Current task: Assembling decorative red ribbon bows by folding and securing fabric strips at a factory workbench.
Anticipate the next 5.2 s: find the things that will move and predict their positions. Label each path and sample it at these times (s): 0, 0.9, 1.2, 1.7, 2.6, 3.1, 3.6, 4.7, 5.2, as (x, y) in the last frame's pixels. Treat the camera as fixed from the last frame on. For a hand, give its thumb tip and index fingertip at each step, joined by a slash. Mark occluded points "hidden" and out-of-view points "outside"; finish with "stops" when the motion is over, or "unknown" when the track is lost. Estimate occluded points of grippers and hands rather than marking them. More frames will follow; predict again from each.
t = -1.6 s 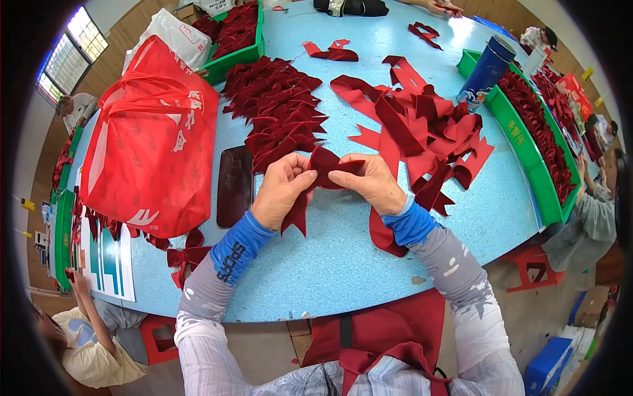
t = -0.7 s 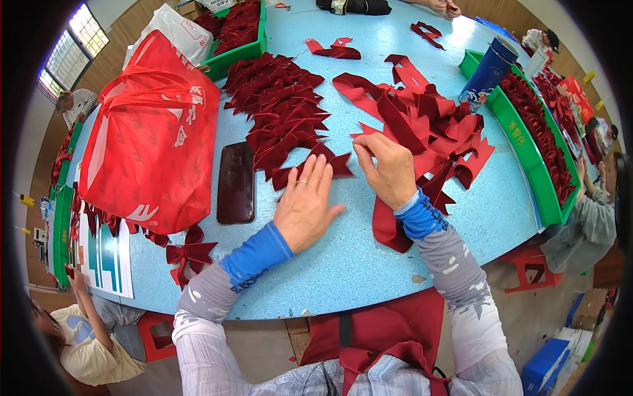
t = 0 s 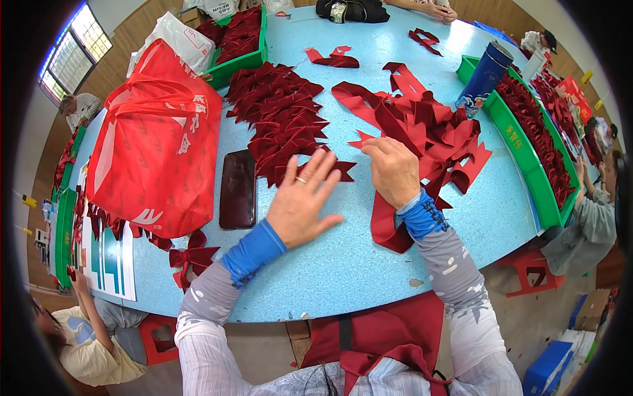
dark red velvet bow: (318, 167) (309, 172) (303, 177) stops
left hand: (342, 221)/(338, 173) (356, 229)/(342, 183) (368, 269)/(350, 256) (371, 281)/(355, 270) (379, 290)/(366, 277) (372, 286)/(364, 273) (377, 281)/(367, 270) stops
right hand: (375, 159)/(365, 150) (377, 153)/(368, 147) (375, 150)/(374, 149) (328, 274)/(336, 270) outside/(270, 386) (293, 351)/(274, 363) (333, 394)/outside (407, 329)/(399, 343) (412, 347)/(400, 359)

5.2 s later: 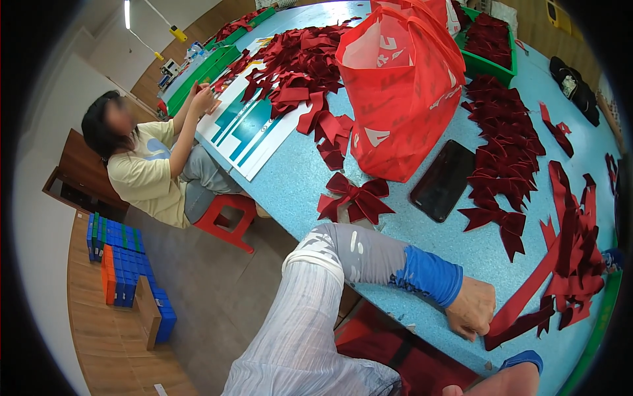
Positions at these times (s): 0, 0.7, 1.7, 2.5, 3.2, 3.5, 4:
left hand: (467, 340)/(469, 326) (468, 339)/(469, 324) (466, 326)/(474, 322) stops

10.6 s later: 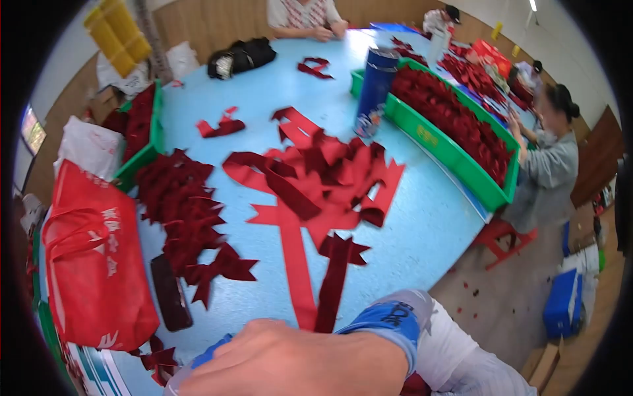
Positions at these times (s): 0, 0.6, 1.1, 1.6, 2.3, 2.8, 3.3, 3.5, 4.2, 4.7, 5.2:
left hand: (293, 353)/(282, 344) (302, 352)/(285, 348) (309, 342)/(290, 342) (293, 362)/(285, 364) (345, 318)/(339, 323) (335, 330)/(329, 333) (339, 326)/(333, 328) (337, 327)/(332, 329) (335, 370)/(334, 365) (332, 378)/(334, 373) (332, 380)/(330, 379)

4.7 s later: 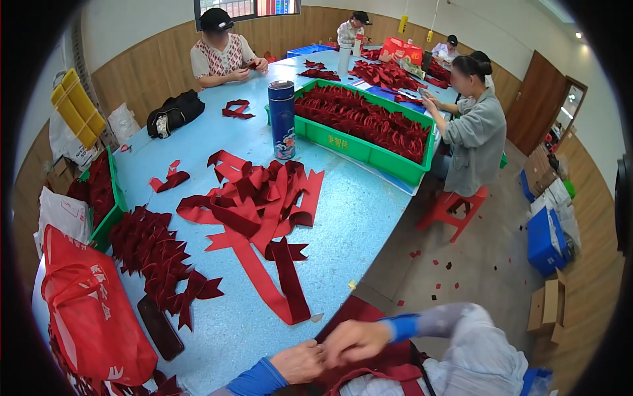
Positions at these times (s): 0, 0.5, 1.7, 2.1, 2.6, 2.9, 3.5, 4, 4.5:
red velvet bow ribbon: (163, 386) (163, 386) (163, 386) (163, 386) (163, 386) (164, 387) (203, 306) (213, 289) (213, 297)
left hand: (318, 369)/(318, 363) (316, 368)/(312, 367) (323, 364)/(328, 357) (333, 392)/(329, 389) outside outside/(152, 389) (212, 324)/(202, 311) (211, 306)/(202, 294) (215, 308)/(201, 296)
right hand: (348, 363)/(339, 368) (434, 369)/(427, 361) (458, 372)/(448, 369) (448, 358)/(443, 357) (430, 343)/(426, 343) (427, 338)/(420, 338) (284, 303)/(275, 289) (215, 278)/(216, 279) (218, 288)/(217, 285)

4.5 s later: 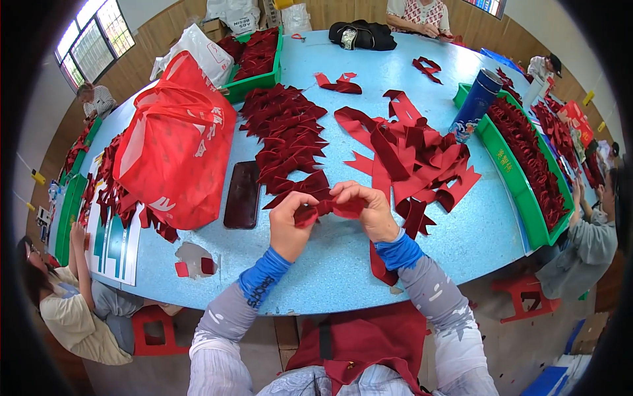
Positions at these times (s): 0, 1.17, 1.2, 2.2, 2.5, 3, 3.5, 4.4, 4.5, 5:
red velvet bow ribbon: (325, 207) (328, 197) (328, 197) (362, 229) (408, 319) (447, 343) (432, 349) (445, 320) (451, 315) (467, 305)
long red ribbon strip: (384, 273) (384, 273) (384, 273) (384, 273) (384, 273) (384, 273) (408, 123) (404, 188) stops
left hand: (319, 216)/(316, 198) (315, 199)/(321, 204) (315, 199)/(322, 204) (318, 227)/(316, 235) (237, 273)/(246, 265) (367, 281)/(375, 264) (409, 113)/(400, 108) (431, 329)/(427, 333) (427, 331)/(422, 338) (375, 297)/(388, 299)
right hand: (340, 203)/(340, 200) (344, 193)/(342, 200) (345, 192)/(343, 199) (398, 227)/(394, 228) (531, 293)/(525, 295) (526, 341)/(520, 340) (496, 349)/(490, 350) (487, 317)/(482, 315) (500, 316)/(495, 312) (544, 319)/(537, 311)

